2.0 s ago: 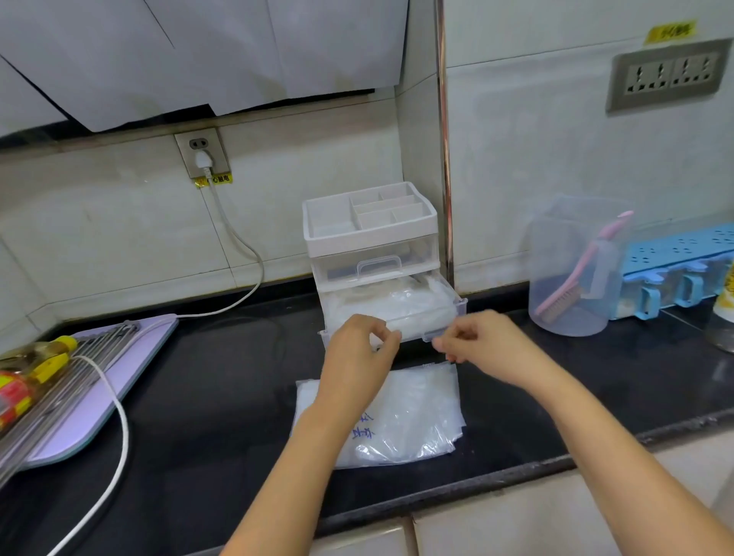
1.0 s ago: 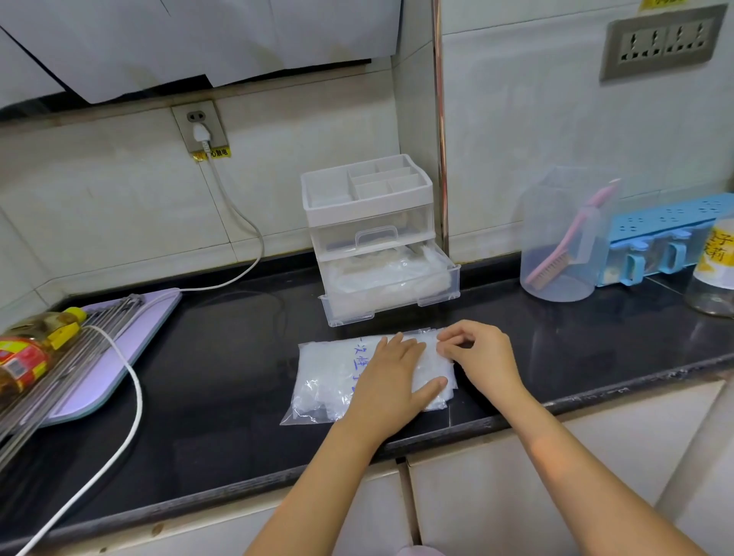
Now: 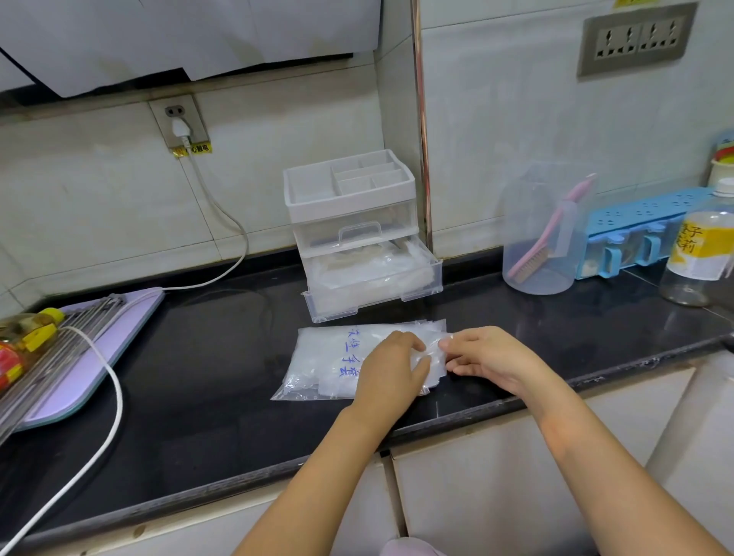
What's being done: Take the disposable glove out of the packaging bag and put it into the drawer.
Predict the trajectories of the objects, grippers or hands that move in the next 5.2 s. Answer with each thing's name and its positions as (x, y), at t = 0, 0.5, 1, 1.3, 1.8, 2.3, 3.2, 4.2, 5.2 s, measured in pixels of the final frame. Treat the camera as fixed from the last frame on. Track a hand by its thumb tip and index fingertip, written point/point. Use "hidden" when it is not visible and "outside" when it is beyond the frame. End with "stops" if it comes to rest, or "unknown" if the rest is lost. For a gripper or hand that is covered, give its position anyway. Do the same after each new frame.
clear disposable plastic glove: hidden hidden (432, 341) (443, 338) (448, 327) (456, 334) (490, 263) (367, 250) (363, 259)
left hand: (426, 352)/(422, 341) (406, 341)/(409, 348) (431, 340)/(424, 323) (453, 349)/(436, 333) (420, 335)/(411, 323) (435, 327)/(422, 296) (465, 364)/(435, 317) (354, 240)/(336, 244) (310, 220)/(313, 214)
right hand: (438, 344)/(435, 350) (452, 335)/(443, 335) (442, 323)/(436, 328) (458, 309)/(449, 313) (478, 278)/(473, 286) (455, 333)/(470, 338) (502, 204)/(475, 218) (394, 205)/(394, 200) (390, 221)/(393, 226)

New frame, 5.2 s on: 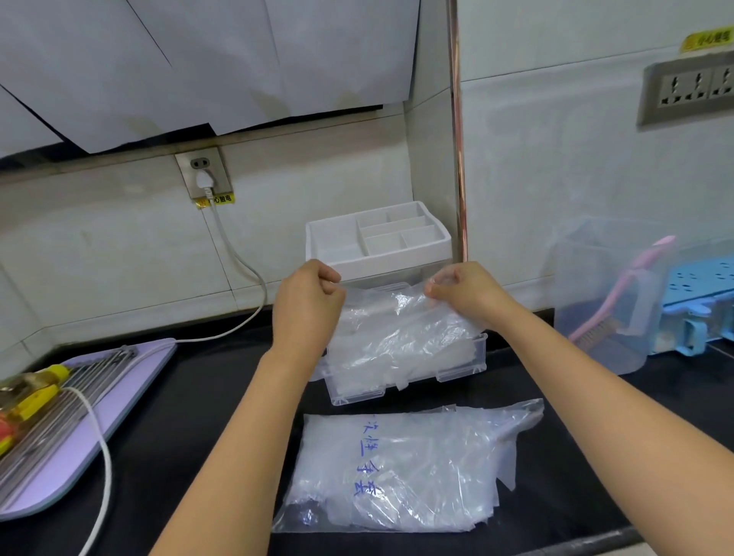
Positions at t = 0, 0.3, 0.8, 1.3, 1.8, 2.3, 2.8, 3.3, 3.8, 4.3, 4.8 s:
clear glove packaging bag with blue writing: (392, 471) (392, 471) (392, 471) (392, 471) (392, 471) (392, 471) (392, 471) (392, 471) (385, 471) (382, 466) (382, 484)
clear disposable plastic glove: (392, 329) (394, 332) (380, 252) (410, 323) (401, 353) (397, 346) (405, 349) hidden hidden hidden hidden
clear disposable plastic glove: hidden hidden hidden hidden hidden hidden hidden (511, 427) (515, 440) (555, 425) (663, 409)
left hand: (333, 286)/(336, 279) (404, 312)/(398, 273) (345, 244)/(336, 245) (379, 349)/(372, 350) (410, 329)/(401, 353) (370, 356)/(363, 353) (376, 356)/(369, 349) (453, 369)/(454, 352) (513, 470)/(505, 427) (492, 466)/(485, 418) (518, 518)/(497, 402)
right hand: (423, 285)/(425, 288) (397, 276)/(393, 274) (410, 230)/(417, 222) (459, 310)/(440, 328) (421, 346)/(398, 338) (436, 337)/(423, 333) (426, 315)/(414, 318) (519, 399)/(521, 388) (548, 408)/(537, 399) (641, 351)/(630, 353) (541, 255)/(542, 275)

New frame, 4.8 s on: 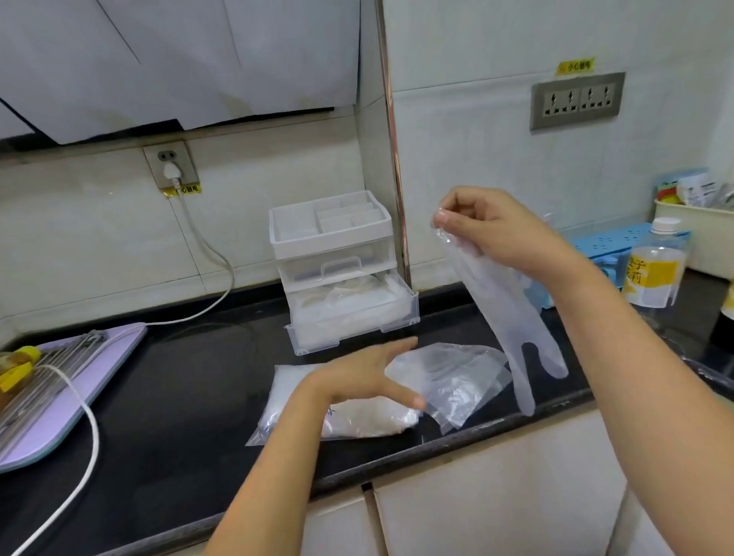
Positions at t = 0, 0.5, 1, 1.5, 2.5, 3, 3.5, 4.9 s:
clear disposable plastic glove: (505, 310) (443, 311) (348, 289) (353, 259) (349, 312) (351, 307) (356, 302) hidden
left hand: (427, 403)/(421, 337) (403, 319)/(394, 317) (326, 268)/(308, 270) (333, 285)/(324, 279) (343, 287)/(343, 305) (343, 317)/(332, 321) (340, 313)/(331, 314) (438, 380)/(425, 357)
right hand: (433, 215)/(436, 230) (381, 224)/(396, 223) (377, 245)/(382, 238) (395, 257)/(393, 254) (366, 304)/(350, 298) (372, 297)/(368, 299) (377, 283)/(375, 293) (484, 343)/(477, 341)

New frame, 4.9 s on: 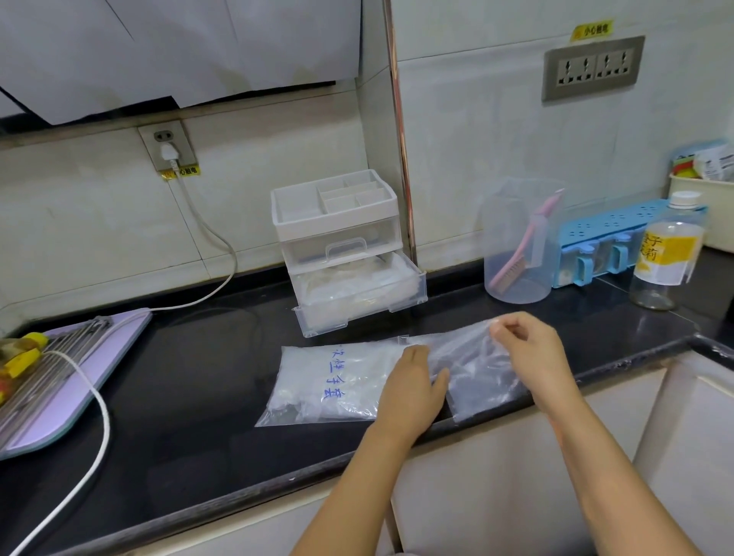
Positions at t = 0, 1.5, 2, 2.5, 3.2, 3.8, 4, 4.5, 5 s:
clear disposable plastic glove: (479, 365) (361, 334) (354, 288) (330, 303) (354, 269) (353, 266) (364, 270) (363, 296) (354, 290)
left hand: (448, 362)/(434, 339) (311, 279)/(308, 306) (324, 282)/(338, 284) (317, 293)/(329, 295) (321, 266)/(327, 272) (336, 233)/(339, 240) (358, 280)/(359, 277) (355, 290)/(358, 287) (323, 309)/(325, 296)
right hand: (495, 324)/(488, 322) (399, 294)/(424, 311) (384, 302)/(385, 229) (355, 270)/(349, 277) (348, 202)/(372, 238) (382, 242)/(388, 250) (384, 250)/(391, 256) (359, 280)/(352, 287) (382, 275)/(378, 274)

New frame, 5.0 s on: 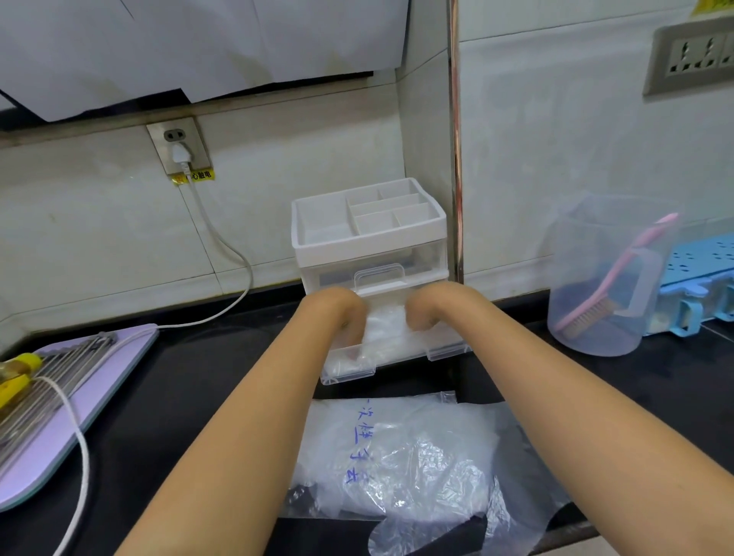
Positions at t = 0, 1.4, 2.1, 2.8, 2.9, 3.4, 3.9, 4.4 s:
clear disposable plastic glove: (522, 472) (515, 485) (540, 470) (450, 367) (417, 334) (390, 312) (404, 320) (401, 338)
left hand: (349, 351)/(351, 330) outside/(494, 465) (501, 486)/(501, 483) (393, 380)/(398, 394) (361, 335)/(365, 343) (328, 264)/(325, 255) (391, 329)/(390, 327) (402, 327)/(392, 319)
right hand: (423, 312)/(416, 307) outside/(505, 460) (545, 433)/(535, 437) (430, 281)/(453, 291) (422, 264)/(438, 271) (425, 268)/(439, 280) (415, 286)/(415, 280) (407, 301)/(388, 313)

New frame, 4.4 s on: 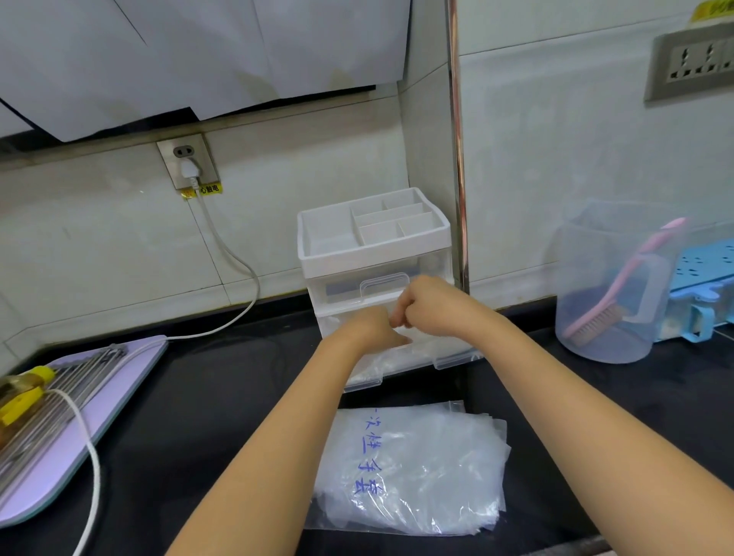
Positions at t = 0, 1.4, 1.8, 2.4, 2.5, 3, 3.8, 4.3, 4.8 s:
clear disposable plastic glove: hidden hidden hidden (492, 446) (496, 447) (523, 405) (563, 418) (428, 352) (376, 238)
left hand: (409, 336)/(399, 328) (375, 336)/(371, 307) (453, 406)/(457, 390) (497, 464)/(478, 417) (499, 464)/(476, 414) (503, 469)/(470, 413) (494, 402)/(495, 406) (388, 336)/(382, 345) (339, 226)/(328, 227)
right hand: (413, 310)/(394, 322) (446, 320)/(458, 338) (498, 427)/(513, 404) (502, 428)/(498, 431) (508, 426)/(501, 429) (577, 343)/(573, 352) (454, 285)/(467, 301) (452, 307)/(458, 300) (436, 204)/(431, 198)

